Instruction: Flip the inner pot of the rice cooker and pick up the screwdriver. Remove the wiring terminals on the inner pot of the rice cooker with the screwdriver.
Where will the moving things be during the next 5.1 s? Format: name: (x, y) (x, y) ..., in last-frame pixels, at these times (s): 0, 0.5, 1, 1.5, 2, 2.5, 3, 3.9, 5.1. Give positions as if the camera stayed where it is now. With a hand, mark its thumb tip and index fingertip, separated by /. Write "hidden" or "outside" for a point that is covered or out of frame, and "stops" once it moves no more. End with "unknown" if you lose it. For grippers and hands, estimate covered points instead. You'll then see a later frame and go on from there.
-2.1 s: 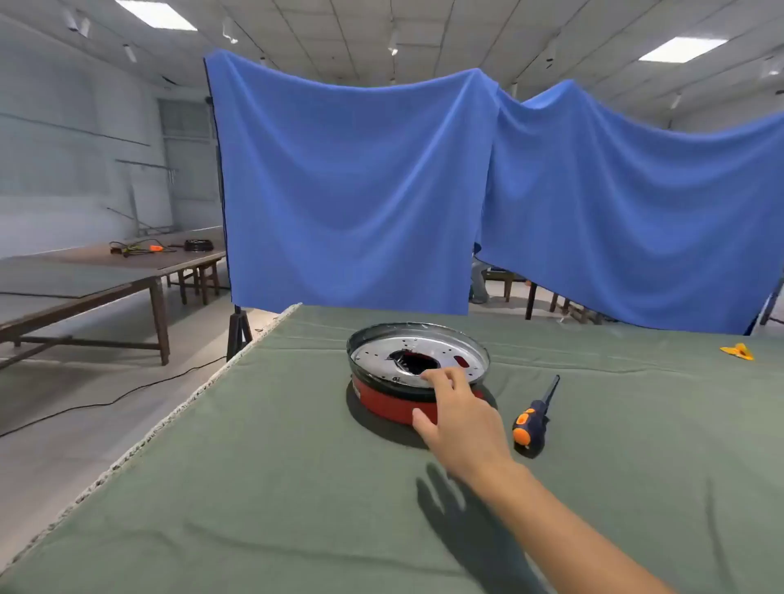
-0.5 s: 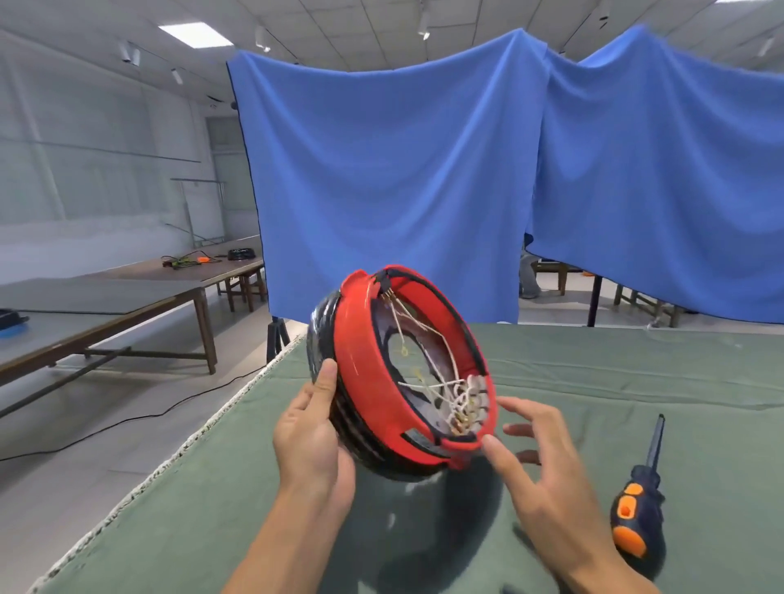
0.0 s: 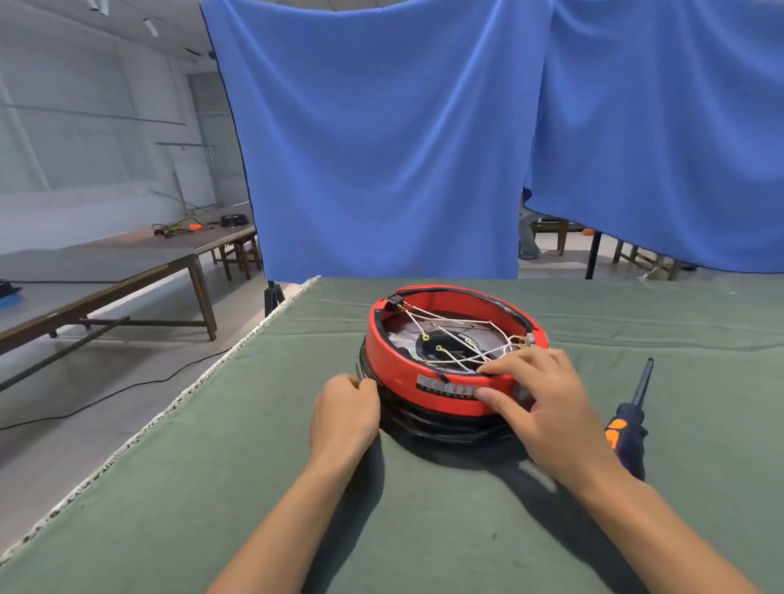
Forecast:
red and black rice cooker inner pot: (451, 364) (460, 368) (459, 377) (448, 392) (448, 392) (448, 392) (385, 400) (383, 403) (387, 407)
navy and orange screwdriver: (632, 419) (632, 419) (617, 392) (518, 274) (539, 252) (609, 206) (607, 207) (542, 209) (529, 201)
left hand: (360, 380)/(363, 395) (461, 418)/(450, 379) (462, 385)/(452, 398) (465, 311)/(463, 247) (500, 297)/(493, 300) (480, 332)/(502, 285) (427, 329)/(435, 301) (468, 365)/(454, 314) (415, 347)/(419, 357)
right hand: (474, 388)/(477, 371) (580, 403)/(605, 372) (598, 403)/(625, 378) (557, 273)/(561, 274) (498, 236)/(500, 269) (555, 203)/(565, 231) (582, 179)/(563, 228) (515, 193)/(520, 232) (505, 194)/(525, 222)

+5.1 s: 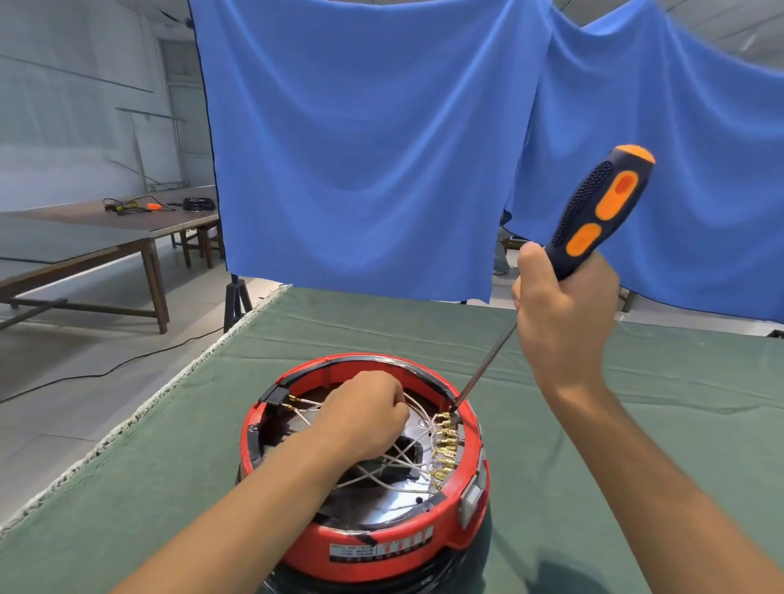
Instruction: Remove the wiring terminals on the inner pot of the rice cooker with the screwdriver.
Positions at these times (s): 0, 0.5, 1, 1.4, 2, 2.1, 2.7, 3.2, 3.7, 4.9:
red and black rice cooker inner pot: (365, 472) (365, 479) (365, 478) (366, 479) (367, 477) (367, 475) (383, 493) (393, 499) stops
navy and orange screwdriver: (559, 262) (579, 269) (559, 258) (543, 248) (587, 271) (585, 267) (570, 257) (574, 262) (575, 256) (526, 243)
left hand: (400, 397)/(403, 406) (407, 409)/(415, 407) (407, 411)/(417, 403) (407, 414)/(409, 422) (405, 382)/(417, 332) (418, 382)/(415, 345) (436, 369)/(398, 365) (431, 368)/(388, 375) stops
right hand: (528, 247)/(549, 284) (554, 258)/(561, 278) (527, 249)/(549, 279) (516, 247)/(535, 269) (558, 261)/(567, 287) (555, 259)/(568, 285) (534, 251)/(560, 282) (541, 249)/(568, 283) (548, 251)/(552, 271) (499, 240)/(524, 260)

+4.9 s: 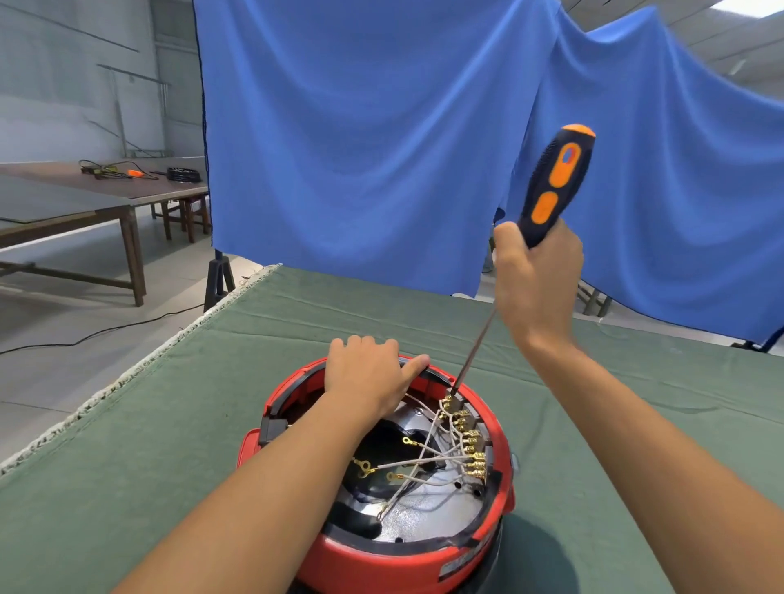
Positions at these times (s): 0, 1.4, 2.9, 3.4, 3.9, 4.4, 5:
navy and orange screwdriver: (529, 235) (534, 232) (594, 290) (583, 256) (523, 270) (564, 246) (609, 292)
left hand: (421, 355)/(381, 359) (419, 353)/(383, 356) (406, 338)/(385, 358) (411, 350)/(387, 355) (423, 355)/(382, 362) (421, 354)/(383, 362) (417, 366)/(390, 356)
right hand: (503, 230)/(526, 251) (509, 231)/(524, 251) (577, 280)/(575, 288) (554, 246)/(571, 273) (490, 253)/(524, 290) (535, 243)/(555, 265) (584, 277)/(587, 289)

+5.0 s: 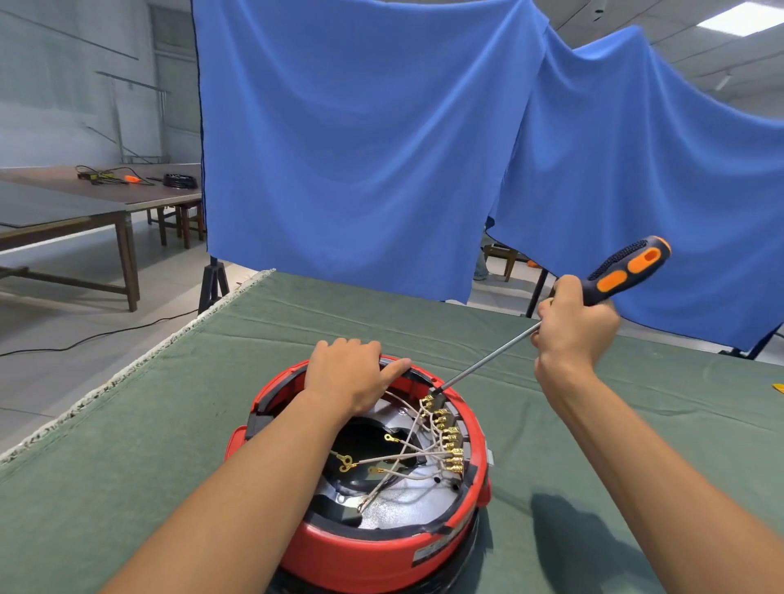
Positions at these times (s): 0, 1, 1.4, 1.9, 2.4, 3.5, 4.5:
navy and orange screwdriver: (581, 296) (556, 277) (546, 297) (567, 280) (549, 280) (565, 276) (535, 269)
left hand: (403, 368)/(378, 359) (403, 368)/(378, 353) (402, 356)/(370, 364) (399, 358)/(406, 365) (410, 383)/(408, 344) (415, 352)/(389, 353) (400, 346)/(392, 345)
right hand: (559, 283)/(561, 294) (539, 265)/(540, 273) (526, 285)/(528, 294) (545, 266)/(553, 290) (526, 263)/(537, 294) (544, 264)/(548, 284) (511, 254)/(524, 286)

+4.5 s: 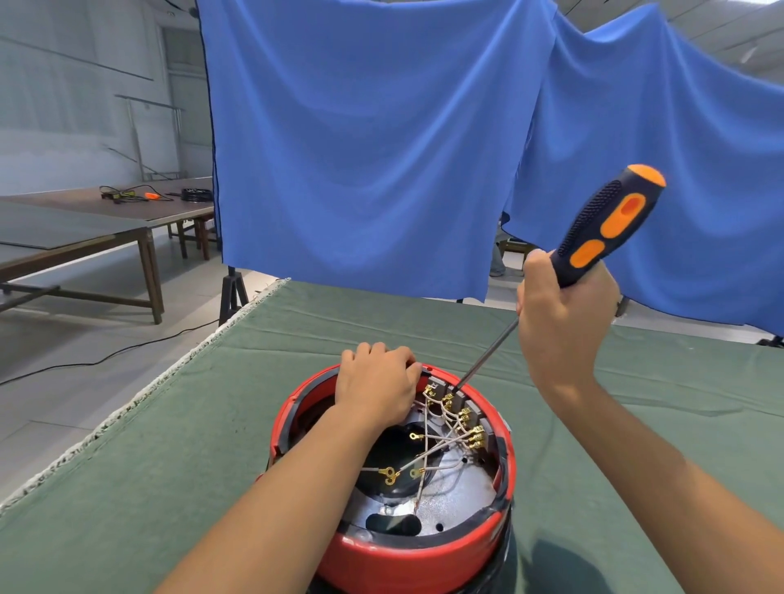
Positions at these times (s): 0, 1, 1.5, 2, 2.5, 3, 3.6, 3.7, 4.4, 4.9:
red and black rice cooker inner pot: (392, 483) (390, 486) (390, 480) (389, 483) (389, 478) (380, 479) (373, 484) (377, 483) stops
navy and orange screwdriver: (561, 269) (587, 294) (590, 286) (594, 317) (588, 315) (579, 302) (595, 280) (598, 281) (595, 284) (580, 307)
left hand: (419, 355)/(410, 352) (419, 355)/(410, 354) (417, 361)/(410, 351) (417, 355)/(411, 355) (413, 355)/(413, 350) (424, 362)/(411, 375) (429, 373)/(384, 383) (430, 369)/(380, 385) (429, 361)/(422, 374) (427, 358)/(423, 374)
right hand: (534, 254)/(550, 288) (573, 284)/(572, 290) (573, 274)/(577, 285) (575, 306)/(572, 313) (567, 304)/(568, 314) (555, 276)/(550, 302) (567, 256)/(559, 296) (568, 256)/(562, 296) (568, 266)/(573, 294) (553, 295)/(561, 315)

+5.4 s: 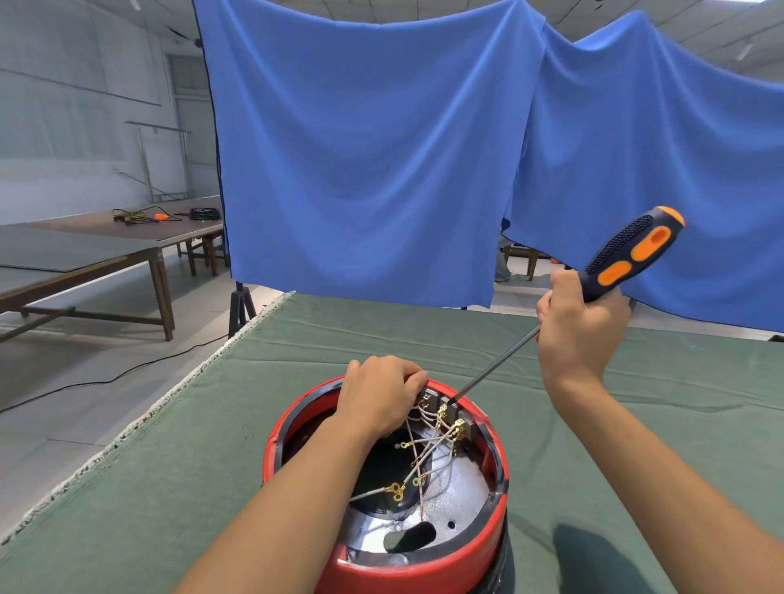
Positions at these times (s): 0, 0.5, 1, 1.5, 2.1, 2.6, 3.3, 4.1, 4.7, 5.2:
navy and orange screwdriver: (583, 289) (578, 289) (584, 309) (584, 298) (592, 307) (582, 305) (560, 278) (543, 259) (554, 263) (516, 263)
right hand: (558, 274)/(565, 300) (556, 277)/(559, 288) (566, 298)/(568, 305) (564, 286)/(565, 294) (576, 295)/(579, 303) (564, 294)/(565, 303) (535, 267)/(550, 293) (521, 259)/(526, 274) (526, 258)/(543, 282) (488, 257)/(514, 281)

